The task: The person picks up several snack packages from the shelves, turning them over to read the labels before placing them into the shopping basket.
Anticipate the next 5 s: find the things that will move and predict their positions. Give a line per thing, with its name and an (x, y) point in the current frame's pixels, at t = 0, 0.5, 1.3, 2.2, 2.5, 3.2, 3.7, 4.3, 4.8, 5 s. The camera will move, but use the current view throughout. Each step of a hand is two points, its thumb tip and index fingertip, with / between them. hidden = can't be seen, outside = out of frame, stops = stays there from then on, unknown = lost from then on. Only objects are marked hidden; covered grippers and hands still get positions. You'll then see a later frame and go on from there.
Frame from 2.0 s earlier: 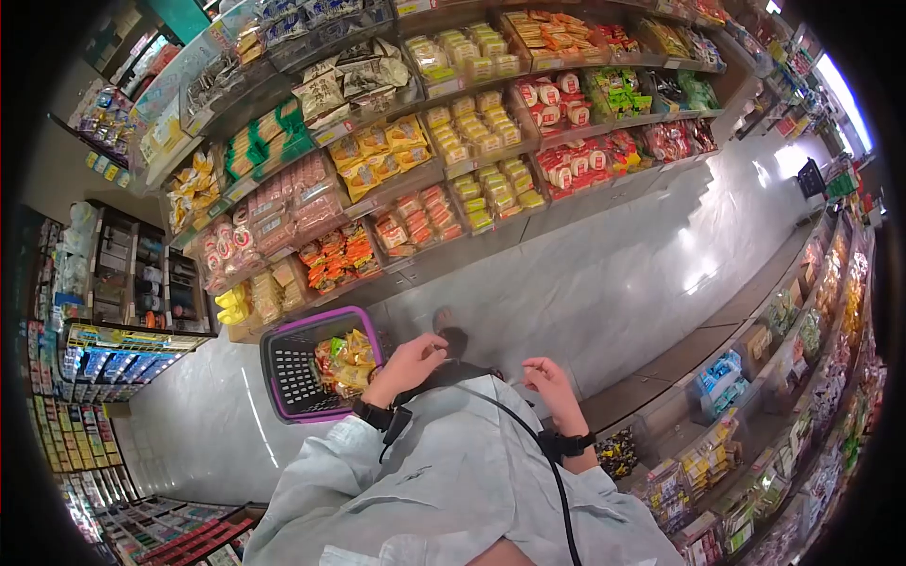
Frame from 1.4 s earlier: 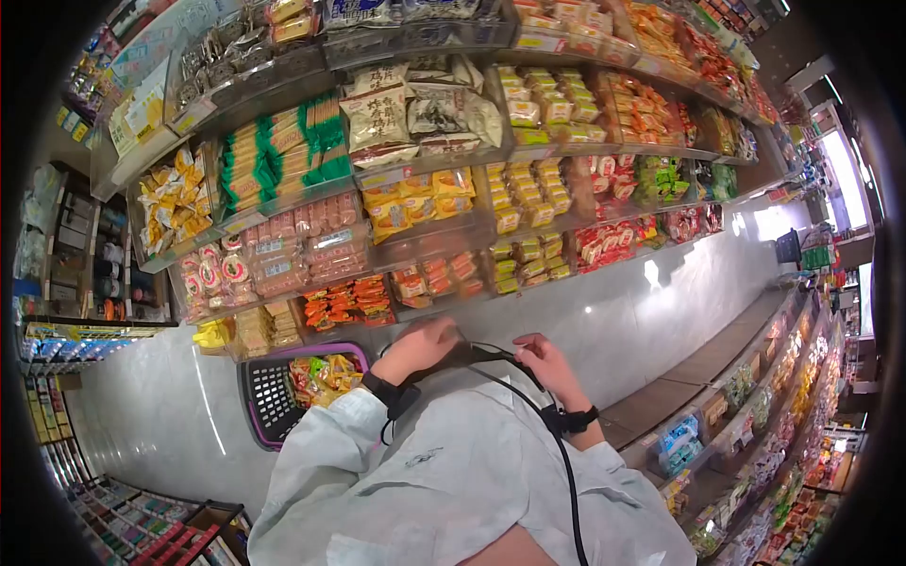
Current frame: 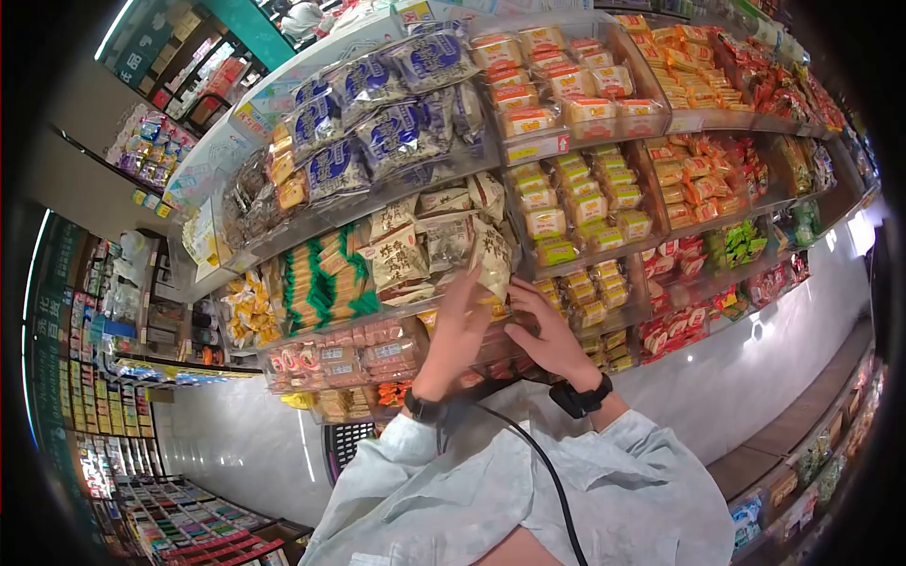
cream snack packet with brown lettering: (491, 259) (492, 407) (536, 526) (406, 564) (338, 558) hidden hidden hidden hidden hidden
left hand: (486, 307)/(477, 269) (461, 434)/(469, 414) (514, 537)/(512, 532) outside outside outside/(401, 562) outside/(493, 554) (519, 522)/(520, 509) (452, 426)/(454, 416) (437, 403)/(439, 391)
right hand: (511, 326)/(512, 284) (501, 433)/(520, 393) (557, 534)/(554, 517) outside/(423, 549) outside/(375, 564) outside/(435, 564) (556, 542)/(554, 534) (577, 509)/(574, 502) (516, 430)/(517, 420) (504, 416)/(501, 406)

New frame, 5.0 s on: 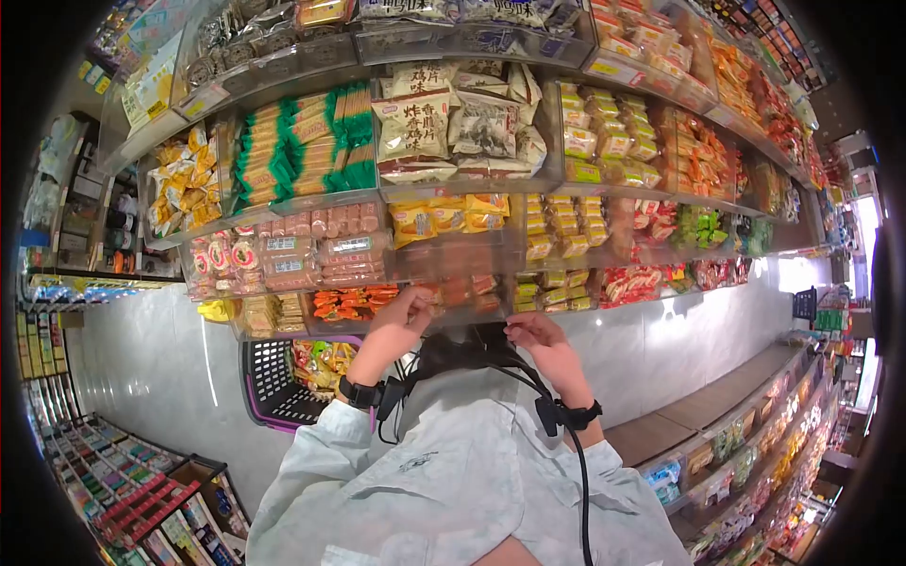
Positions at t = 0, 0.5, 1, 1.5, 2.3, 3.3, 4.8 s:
cream snack packet with brown lettering: (413, 127) (413, 127) (399, 138) (467, 348) (516, 430) (427, 483) hidden
left hand: (428, 312)/(430, 298) (407, 155)/(363, 121) (414, 163)/(385, 143) (460, 352)/(459, 336) (517, 458)/(510, 435) (439, 528)/(414, 497) (416, 517)/(409, 498)
right hand: (515, 333)/(509, 321) (473, 190)/(463, 160) (434, 167)/(447, 120) (493, 369)/(497, 344) (549, 449)/(541, 439) (458, 496)/(449, 486) (450, 501)/(444, 492)

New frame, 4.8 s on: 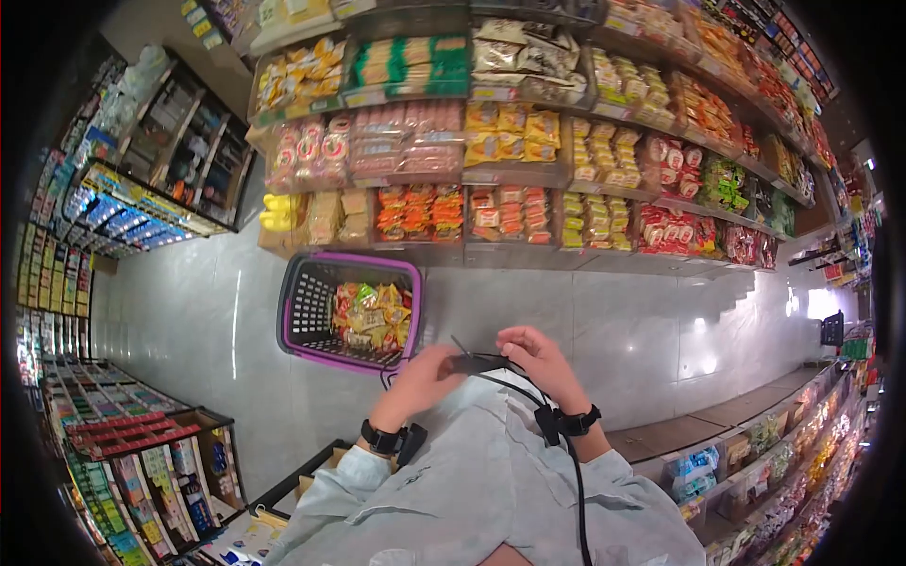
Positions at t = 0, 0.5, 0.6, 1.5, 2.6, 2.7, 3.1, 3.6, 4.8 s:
cream snack packet with brown lettering: (545, 59) (545, 59) (545, 59) (545, 59) (545, 59) (545, 59) (545, 59) (582, 149) (600, 293)
left hand: (462, 378)/(456, 355) (575, 351)/(584, 336) (583, 344)/(597, 334) (540, 162)/(540, 153) (553, 91)/(543, 79) (551, 91)/(542, 76) (550, 73)/(537, 45) (564, 140)/(565, 123) (603, 320)/(585, 295)
right hand: (507, 347)/(500, 338) (629, 354)/(623, 345) (637, 358)/(631, 351) (595, 222)/(589, 218) (571, 102)/(564, 89) (570, 98)/(564, 85) (588, 79)/(583, 62) (625, 136)/(612, 125) (624, 300)/(611, 299)

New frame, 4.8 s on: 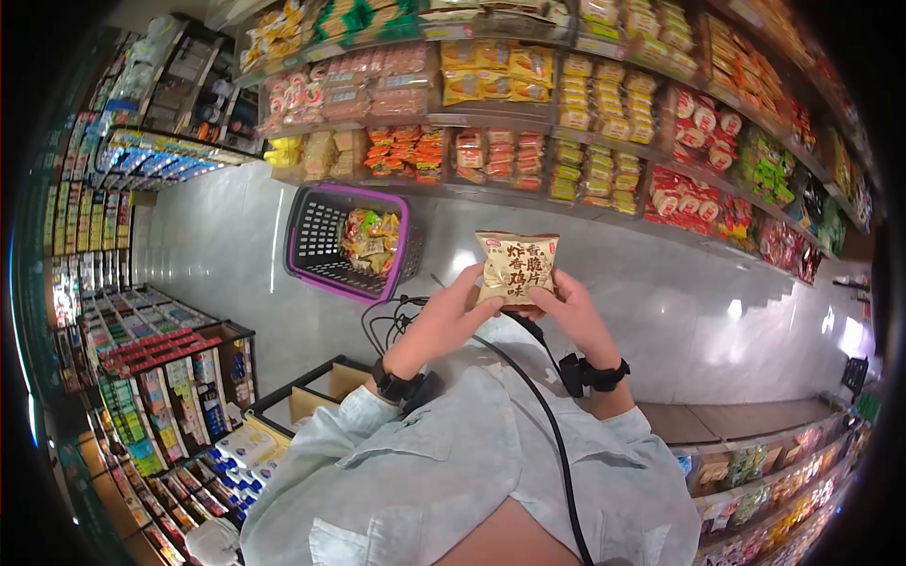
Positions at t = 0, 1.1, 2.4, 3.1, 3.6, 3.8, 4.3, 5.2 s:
cream snack packet with brown lettering: (517, 269) (236, 273) hidden hidden hidden hidden hidden hidden
cream snack packet with brown lettering: (450, 16) (450, 16) (450, 16) (450, 16) (450, 16) (450, 16) outside (482, 122)
left hand: (496, 305)/(489, 269) (297, 314)/(295, 295) (467, 266)/(473, 235) (440, 122)/(447, 108) (434, 44)/(437, 33) (460, 18)/(461, 6) outside (447, 82)/(453, 71)
right hand: (531, 286)/(523, 279) (269, 291)/(269, 282) (524, 251)/(519, 242) (495, 137)/(499, 134) (513, 97)/(510, 91) (538, 82)/(532, 76) (549, 74)/(543, 69) (498, 133)/(514, 121)

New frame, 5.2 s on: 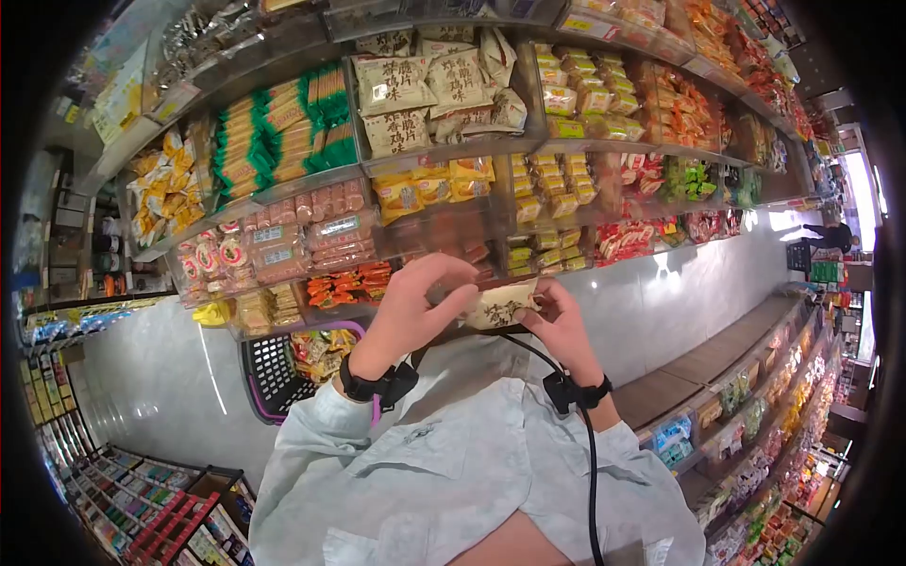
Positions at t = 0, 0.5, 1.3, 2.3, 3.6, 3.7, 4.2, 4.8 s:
cream snack packet with brown lettering: (497, 306) (562, 369) (487, 471) (333, 532) (279, 499) (279, 499) hidden hidden
left hand: (470, 293)/(469, 272) (570, 388)/(559, 370) (487, 503)/(468, 492) (332, 556)/(309, 536) (340, 541)/(320, 521) (360, 545)/(342, 523) (437, 541)/(423, 512) (550, 465)/(559, 436)
right hand: (516, 315)/(522, 289) (584, 387)/(582, 367) (509, 479)/(502, 462) (338, 548)/(336, 535) (320, 517)/(317, 511) (339, 523)/(336, 517) (430, 499)/(424, 497) (561, 411)/(548, 410)

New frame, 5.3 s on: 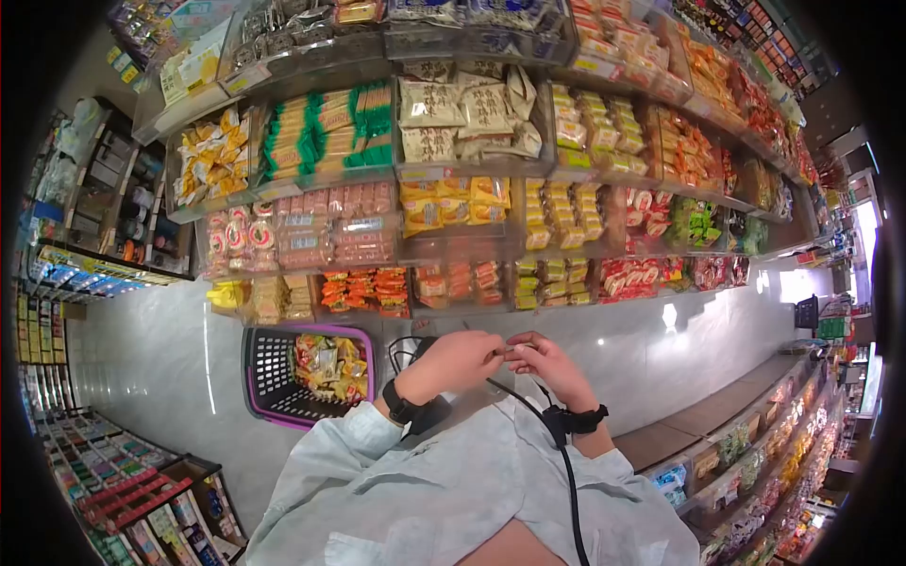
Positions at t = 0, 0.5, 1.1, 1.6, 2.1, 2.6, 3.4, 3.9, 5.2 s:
cream snack packet with brown lettering: (430, 103) (430, 103) (430, 103) (465, 131) (517, 262) (553, 389) (433, 528) (421, 556) (474, 543)
left hand: (495, 358)/(498, 351) (426, 229)/(428, 215) (427, 147)/(422, 122) (452, 167)/(441, 162) (481, 271)/(464, 253) (557, 400)/(538, 377) (441, 548)/(414, 532) outside/(378, 562) (454, 544)/(453, 539)
right hand: (519, 346)/(510, 343) (493, 269)/(490, 258) (452, 144)/(454, 121) (470, 154)/(481, 155) (506, 281)/(518, 262) (562, 403)/(557, 378) (452, 541)/(440, 526) outside/(424, 557) (485, 537)/(476, 530)

